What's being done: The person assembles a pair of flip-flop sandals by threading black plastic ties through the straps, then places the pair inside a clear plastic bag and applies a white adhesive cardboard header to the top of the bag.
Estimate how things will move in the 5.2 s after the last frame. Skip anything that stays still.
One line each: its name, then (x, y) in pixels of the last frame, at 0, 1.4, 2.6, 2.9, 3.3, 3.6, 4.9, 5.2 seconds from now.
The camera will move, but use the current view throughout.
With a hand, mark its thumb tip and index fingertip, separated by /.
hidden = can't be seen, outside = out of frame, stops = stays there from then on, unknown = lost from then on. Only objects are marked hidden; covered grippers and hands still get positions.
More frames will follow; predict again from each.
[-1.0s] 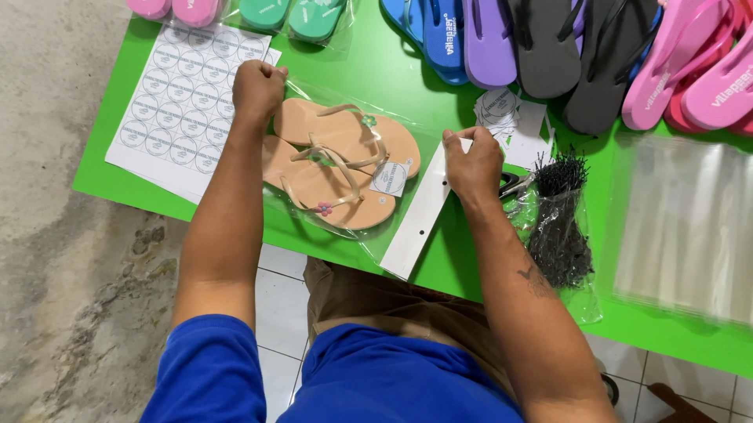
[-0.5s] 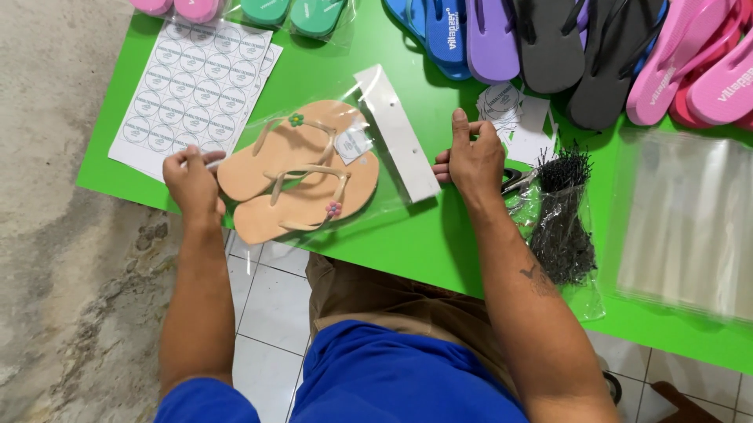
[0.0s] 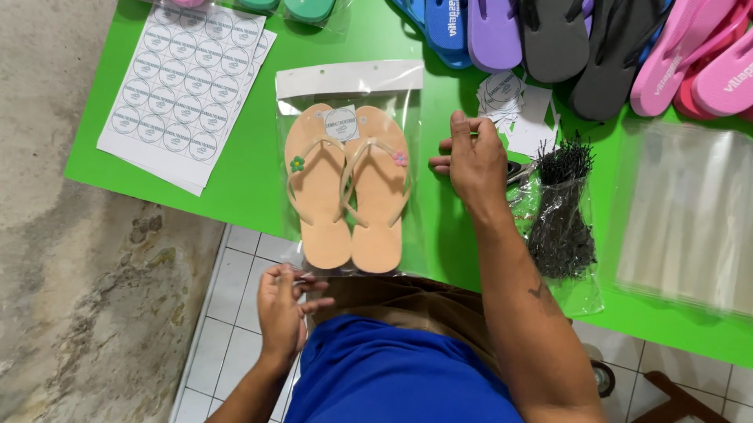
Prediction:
peach flip-flops in clear bag with white header: (348, 176) (360, 178) (330, 188) (326, 183) (307, 176) (266, 99) outside outside
left hand: (287, 268)/(293, 269) (412, 58)/(400, 65) (292, 251)/(286, 241) (294, 245)/(287, 234) (274, 239)/(269, 229) (238, 180)/(229, 170) outside outside
right hand: (458, 112)/(455, 130) (431, 248)/(429, 267) (383, 319)/(381, 324) (493, 301)/(479, 305) (570, 278)/(556, 278) (594, 276)/(580, 274) (584, 279)/(583, 278) (585, 278)/(582, 277)

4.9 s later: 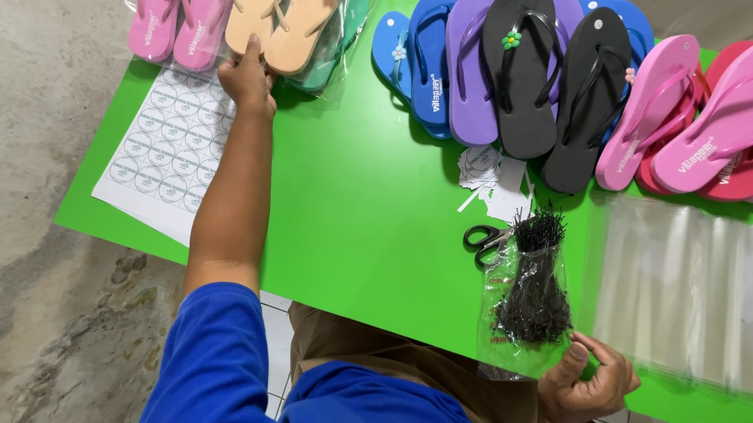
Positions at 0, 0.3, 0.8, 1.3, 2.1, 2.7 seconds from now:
left hand: (254, 38)/(251, 53) (257, 46)/(215, 38) (294, 32)/(265, 25) (362, 99)/(344, 69) (424, 243)/(421, 224) (588, 147)/(550, 103)
right hand: (580, 350)/(578, 346) (580, 349)/(577, 345) (580, 351)/(578, 347) (577, 347)/(576, 342) (731, 199)/(682, 198) (660, 192)/(637, 203)

